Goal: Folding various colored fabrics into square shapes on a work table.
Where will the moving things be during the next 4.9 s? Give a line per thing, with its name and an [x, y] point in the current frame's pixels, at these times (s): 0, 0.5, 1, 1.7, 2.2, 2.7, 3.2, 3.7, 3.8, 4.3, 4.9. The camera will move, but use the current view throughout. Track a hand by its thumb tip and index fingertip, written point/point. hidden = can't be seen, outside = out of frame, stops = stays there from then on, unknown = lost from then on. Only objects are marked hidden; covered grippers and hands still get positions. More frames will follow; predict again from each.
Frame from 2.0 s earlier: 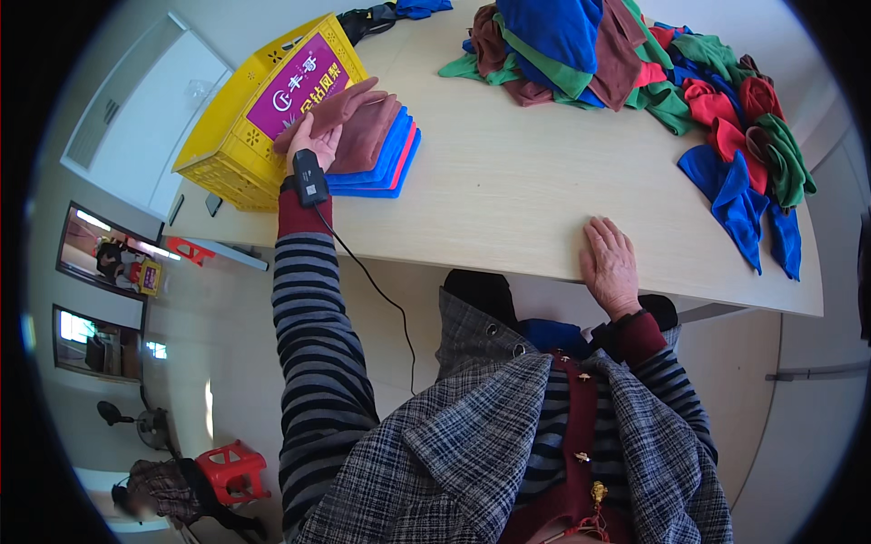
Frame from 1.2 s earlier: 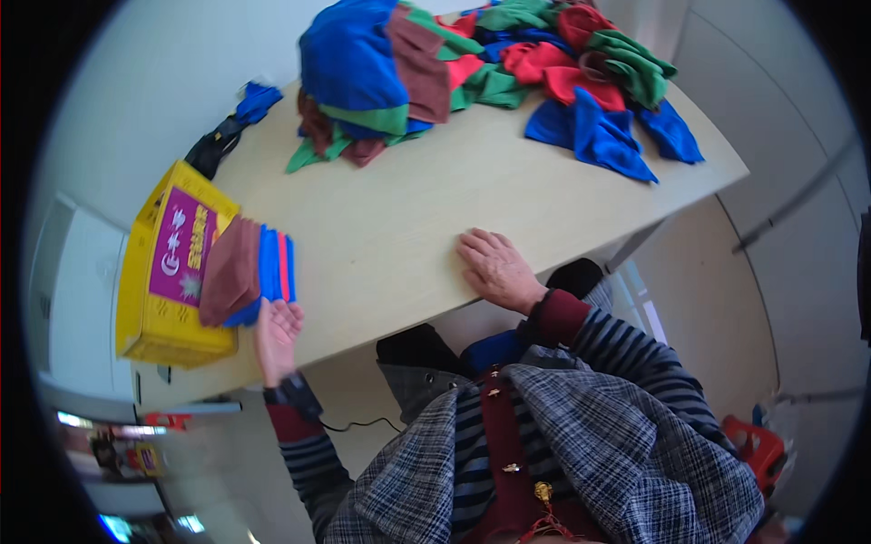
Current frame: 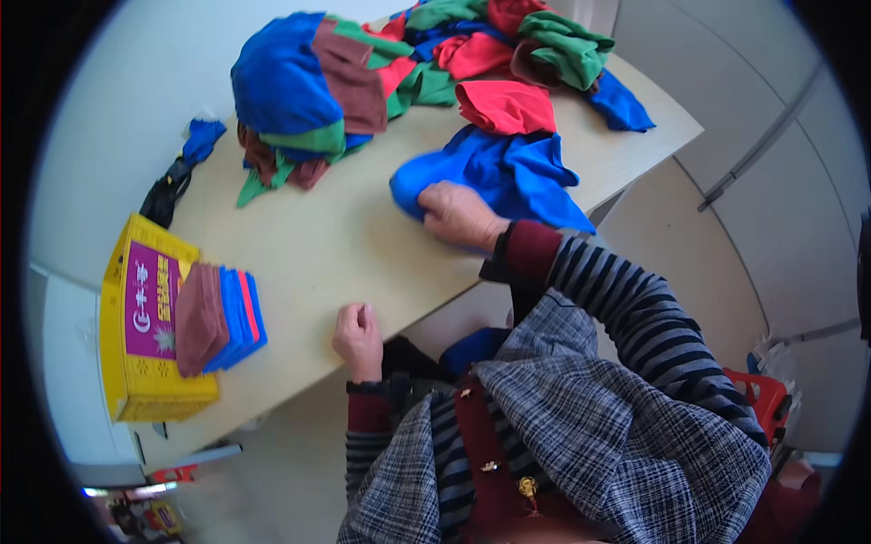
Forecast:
blue cloth: [497, 174] [428, 283] [435, 256] [423, 261] [437, 250] [391, 279] [397, 257] [400, 251] [406, 252] [421, 260] [387, 210]
red cloth: [506, 106] [446, 171] [554, 106] [527, 145] stops
left hand: [367, 307]/[364, 310] [367, 306]/[365, 302] [339, 302]/[343, 298] [314, 288]/[314, 276] [299, 285]/[303, 275] [334, 277]/[335, 273] [386, 291]/[374, 282] [404, 295]/[398, 295] [396, 279]/[390, 280] [381, 199]/[374, 196] [222, 173]/[225, 176]
right hand: [432, 214]/[431, 208] [421, 218]/[402, 201] [568, 65]/[571, 51] [538, 241]/[538, 241] [560, 123]/[548, 127] [389, 256]/[391, 257] [394, 279]/[387, 276] [407, 284]/[402, 287] [415, 282]/[410, 283] [437, 294]/[431, 288] [499, 102]/[477, 88]

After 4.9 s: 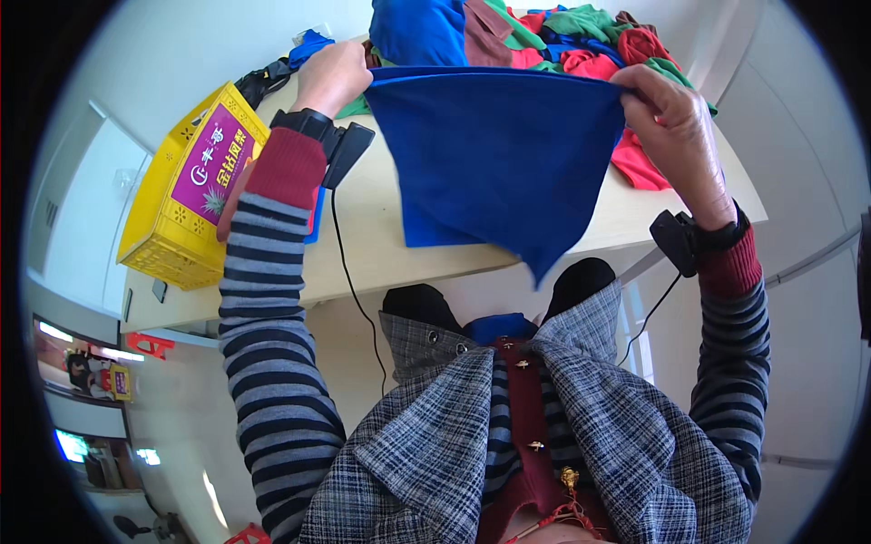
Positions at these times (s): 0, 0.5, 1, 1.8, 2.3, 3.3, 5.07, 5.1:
blue cloth: [497, 156] [509, 151] [436, 158] [494, 198] [501, 193] [493, 196] [493, 205] [493, 205]
left hand: [354, 70]/[355, 74] [344, 94]/[349, 105] [262, 55]/[268, 63] [428, 187]/[426, 186] [470, 255]/[452, 234] [398, 269]/[406, 257] [465, 194]/[452, 166] [466, 193]/[453, 166]
right hand: [626, 104]/[614, 88] [625, 82]/[613, 70] [562, 141]/[540, 130] [591, 232]/[590, 222] [608, 224]/[600, 208] [594, 240]/[588, 233] [487, 188]/[494, 159] [485, 189]/[491, 160]

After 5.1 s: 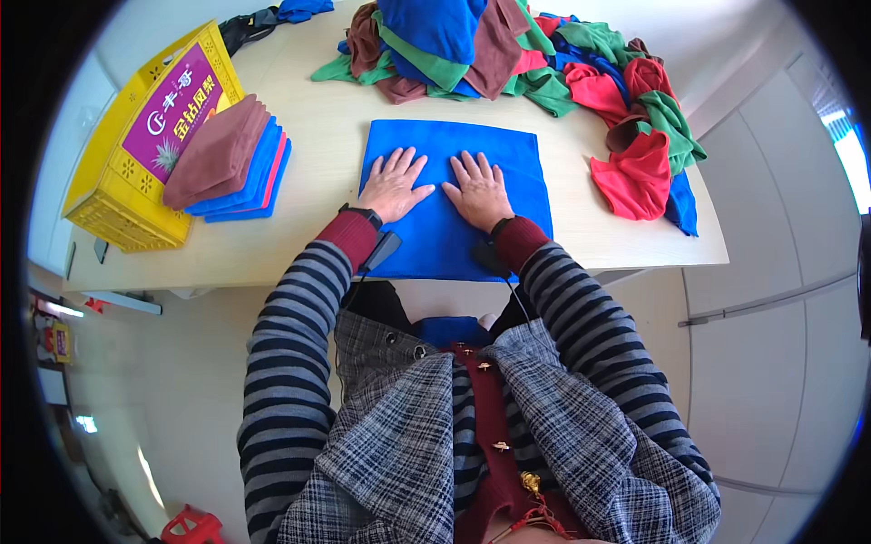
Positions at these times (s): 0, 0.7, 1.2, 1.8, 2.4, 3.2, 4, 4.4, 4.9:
left hand: [428, 183]/[420, 151] [423, 161]/[417, 132] [429, 143]/[419, 120] [388, 160]/[371, 137] [404, 224]/[389, 193] [408, 219]/[397, 186] [388, 277]/[393, 243] [368, 278]/[372, 269] [368, 159]/[362, 156]
right hand: [449, 182]/[461, 153] [464, 153]/[474, 127] [479, 140]/[489, 121] [538, 171]/[553, 152] [492, 225]/[503, 195] [506, 207]/[522, 181] [548, 273]/[544, 237] [560, 274]/[549, 256] [535, 164]/[536, 167]

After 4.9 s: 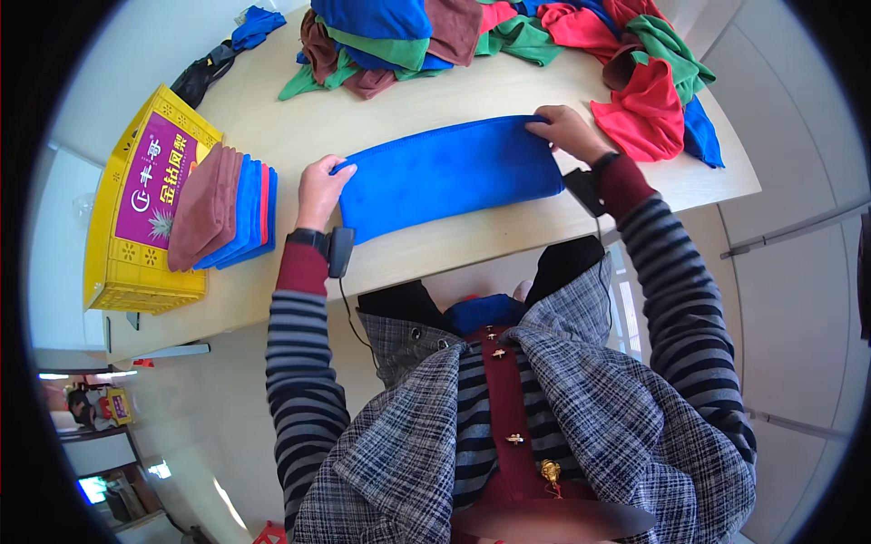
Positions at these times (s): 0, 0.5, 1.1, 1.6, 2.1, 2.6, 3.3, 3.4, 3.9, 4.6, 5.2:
blue cloth: [446, 173] [445, 175] [453, 192] [453, 194] [460, 192] [460, 192] [460, 192] [460, 192] [460, 192] [460, 192] [448, 195]
left hand: [353, 168]/[347, 166] [353, 185]/[348, 182] [358, 223]/[351, 236] [359, 229]/[348, 236] [430, 217]/[416, 185] [406, 216]/[384, 185] [401, 216]/[377, 187] [400, 216]/[377, 188] [401, 216]/[377, 187] [403, 201]/[382, 172] [370, 212]/[351, 217]
right hand: [527, 126]/[531, 129] [532, 144]/[540, 141] [551, 180]/[558, 178] [558, 185]/[565, 172] [415, 222]/[421, 183] [534, 174]/[541, 144] [570, 214]/[574, 206] [570, 214]/[573, 205] [586, 204]/[586, 196] [482, 172]/[488, 142] [489, 179]/[498, 143]

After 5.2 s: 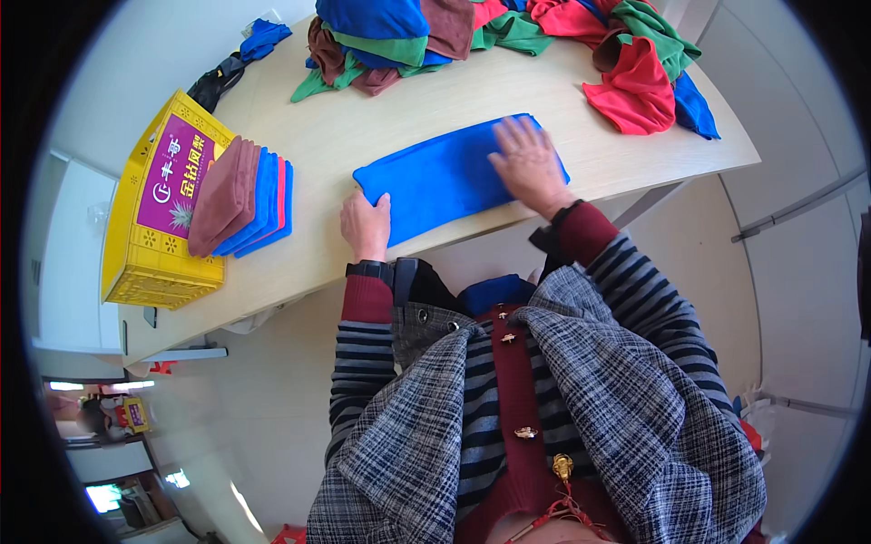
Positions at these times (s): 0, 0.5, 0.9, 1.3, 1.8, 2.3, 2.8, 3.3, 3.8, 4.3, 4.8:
blue cloth: [456, 177] [440, 183] [462, 162] [484, 162] stops
left hand: [383, 195]/[365, 201] [359, 191]/[340, 171] [425, 138]/[398, 99] [488, 136]/[471, 96] [507, 142]/[497, 107] [440, 166]/[435, 145] [459, 174]/[446, 147] [464, 189]/[446, 154] [466, 210]/[454, 175] [457, 189]/[459, 168] [453, 201]/[462, 169]
right hand: [492, 157]/[499, 125] [430, 189]/[432, 157] [430, 215]/[431, 180] [461, 253]/[452, 218] [466, 251]/[455, 220] [459, 253]/[456, 208] [472, 258]/[459, 216] [454, 169]/[455, 144] [471, 151]/[478, 125] [472, 153]/[479, 126] unknown

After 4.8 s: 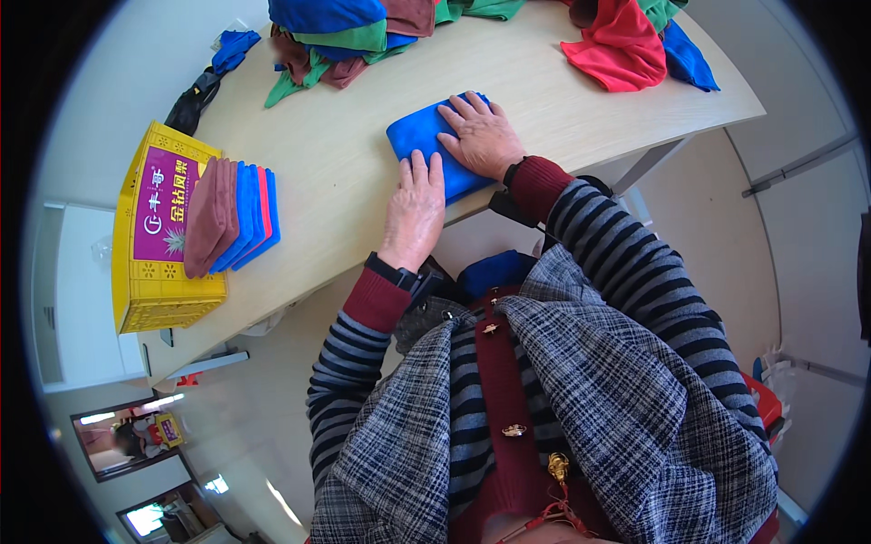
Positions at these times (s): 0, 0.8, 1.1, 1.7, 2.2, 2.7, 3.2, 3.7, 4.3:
blue cloth: [444, 147] [449, 153] [449, 156] [425, 166] stops
left hand: [428, 188]/[432, 153] [435, 146]/[413, 116] [408, 152]/[391, 129] [392, 177]/[377, 156] [419, 161]/[406, 134] [399, 165]/[377, 147] [422, 164]/[409, 139] [419, 177]/[405, 153] [416, 178]/[403, 153]

